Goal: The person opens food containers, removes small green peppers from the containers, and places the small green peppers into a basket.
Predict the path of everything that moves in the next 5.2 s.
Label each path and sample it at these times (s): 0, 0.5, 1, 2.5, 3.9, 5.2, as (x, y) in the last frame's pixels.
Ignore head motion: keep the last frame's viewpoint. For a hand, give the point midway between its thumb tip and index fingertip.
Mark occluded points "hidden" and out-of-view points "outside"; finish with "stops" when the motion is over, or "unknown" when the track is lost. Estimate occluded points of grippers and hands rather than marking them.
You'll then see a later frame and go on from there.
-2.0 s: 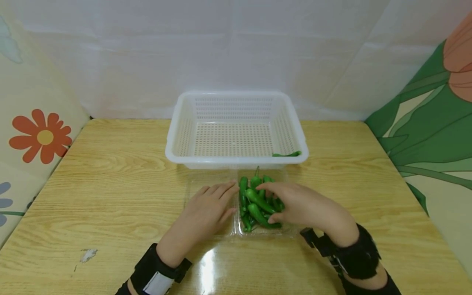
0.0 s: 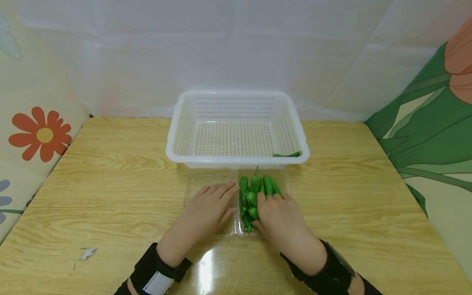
pair of small green peppers: (253, 206) (252, 206) (251, 206) (254, 206) (271, 181) (283, 159)
right hand: (267, 214) (267, 212) (266, 214) (264, 210) (271, 184) (286, 159)

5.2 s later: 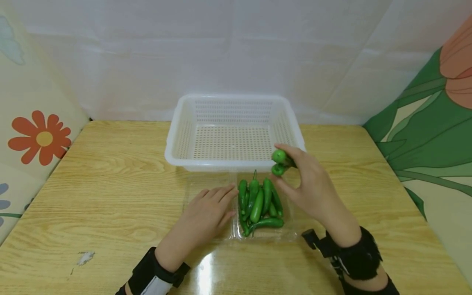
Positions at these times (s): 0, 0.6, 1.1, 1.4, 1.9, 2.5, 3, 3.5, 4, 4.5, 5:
pair of small green peppers: (281, 162) (282, 158) (281, 153) (281, 148) (279, 146) (280, 146) (276, 146) (275, 147) (274, 147) (254, 152) (254, 152)
right hand: (285, 162) (287, 157) (288, 154) (288, 148) (288, 146) (289, 146) (285, 146) stops

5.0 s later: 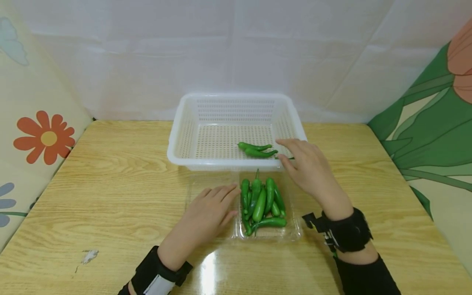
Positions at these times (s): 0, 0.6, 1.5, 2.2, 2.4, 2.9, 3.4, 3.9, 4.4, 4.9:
right hand: (287, 149) (287, 151) (285, 169) (278, 192) stops

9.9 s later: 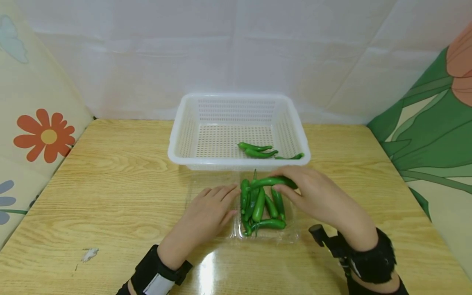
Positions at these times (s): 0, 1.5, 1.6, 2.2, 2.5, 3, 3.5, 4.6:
long curved green pepper: (273, 181) (278, 163) (278, 163) (276, 159) (278, 156) (282, 153) (285, 154) (286, 155)
right hand: (281, 183) (289, 165) (289, 164) (289, 160) (290, 157) (295, 153) stops

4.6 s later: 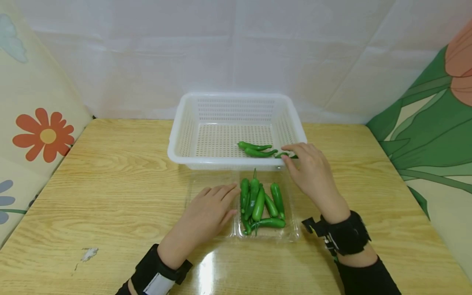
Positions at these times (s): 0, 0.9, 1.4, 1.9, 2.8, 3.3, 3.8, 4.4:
right hand: (293, 153) (293, 150) (287, 157) (281, 172) (271, 192) (270, 193) (270, 199) (268, 203)

